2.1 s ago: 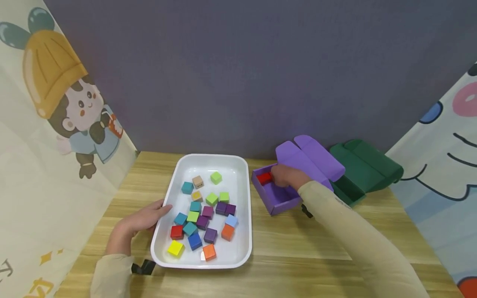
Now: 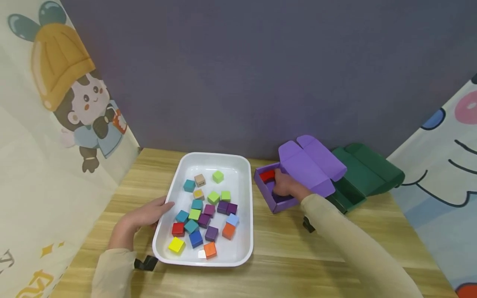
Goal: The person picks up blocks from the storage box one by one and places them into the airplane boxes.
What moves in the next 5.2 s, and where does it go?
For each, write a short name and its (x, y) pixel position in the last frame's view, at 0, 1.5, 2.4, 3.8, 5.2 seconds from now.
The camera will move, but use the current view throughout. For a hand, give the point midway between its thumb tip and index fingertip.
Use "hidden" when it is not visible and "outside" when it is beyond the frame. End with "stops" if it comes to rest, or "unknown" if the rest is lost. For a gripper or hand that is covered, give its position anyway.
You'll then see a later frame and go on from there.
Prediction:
purple cardboard box: (300, 175) (304, 186) (309, 187) stops
red block: (273, 174) (280, 185) stops
red block: (178, 229) (178, 229) (178, 229) (176, 231) (242, 202)
right hand: (280, 182) (277, 212) (228, 220) (173, 238) (243, 207)

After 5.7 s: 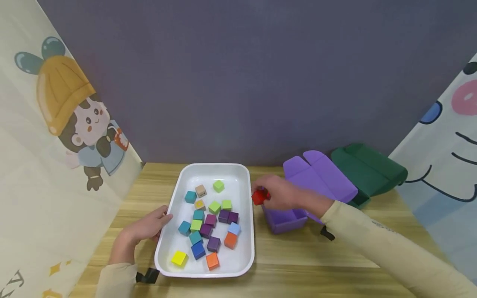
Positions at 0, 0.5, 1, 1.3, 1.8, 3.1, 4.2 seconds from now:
red block: (259, 196) (269, 193) (268, 194) (268, 197) (267, 197) (266, 199) hidden
right hand: (262, 200) (276, 193) (277, 195) (273, 199) (271, 199) (270, 203) (269, 203)

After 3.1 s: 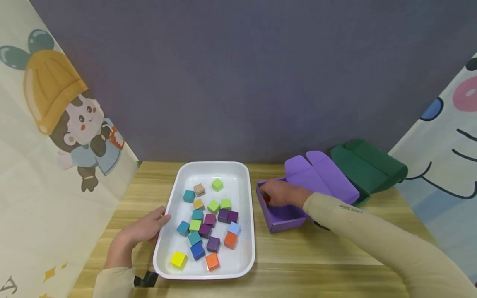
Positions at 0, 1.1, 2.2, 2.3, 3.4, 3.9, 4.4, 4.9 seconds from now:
right hand: (271, 202) (270, 202) (250, 199) (249, 202) (203, 214) (194, 218) (196, 222) (196, 226)

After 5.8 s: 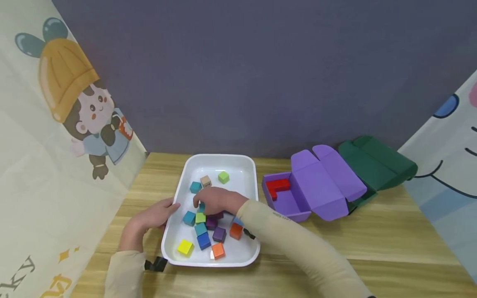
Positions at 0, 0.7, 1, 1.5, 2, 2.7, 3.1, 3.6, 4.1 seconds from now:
teal block: (201, 208) (200, 208) (202, 204) (216, 189) (244, 183) (273, 185) (279, 186) stops
right hand: (200, 212) (201, 214) (202, 208) (214, 193) (241, 186) (273, 186) (281, 187) stops

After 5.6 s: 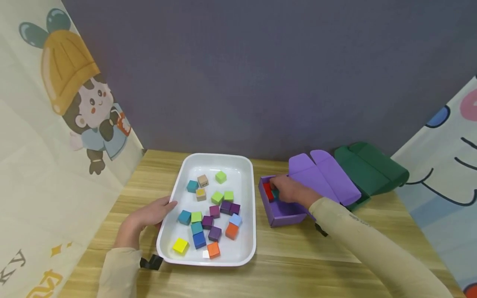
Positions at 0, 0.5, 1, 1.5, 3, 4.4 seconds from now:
teal block: (192, 186) (192, 186) (192, 186) (192, 186) (190, 186) (213, 181)
right hand: (281, 193) (286, 186) (269, 193) (244, 188) (189, 187) (212, 185)

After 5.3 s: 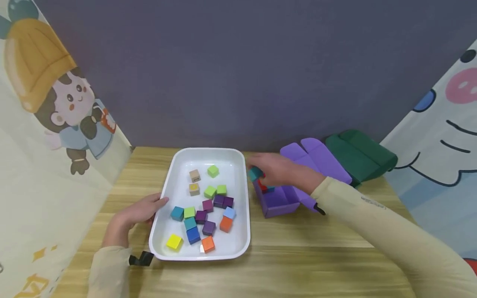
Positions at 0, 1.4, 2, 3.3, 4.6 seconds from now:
teal block: (255, 174) (278, 181) (277, 182) stops
right hand: (257, 175) (282, 183) (281, 183) (282, 182) (281, 161)

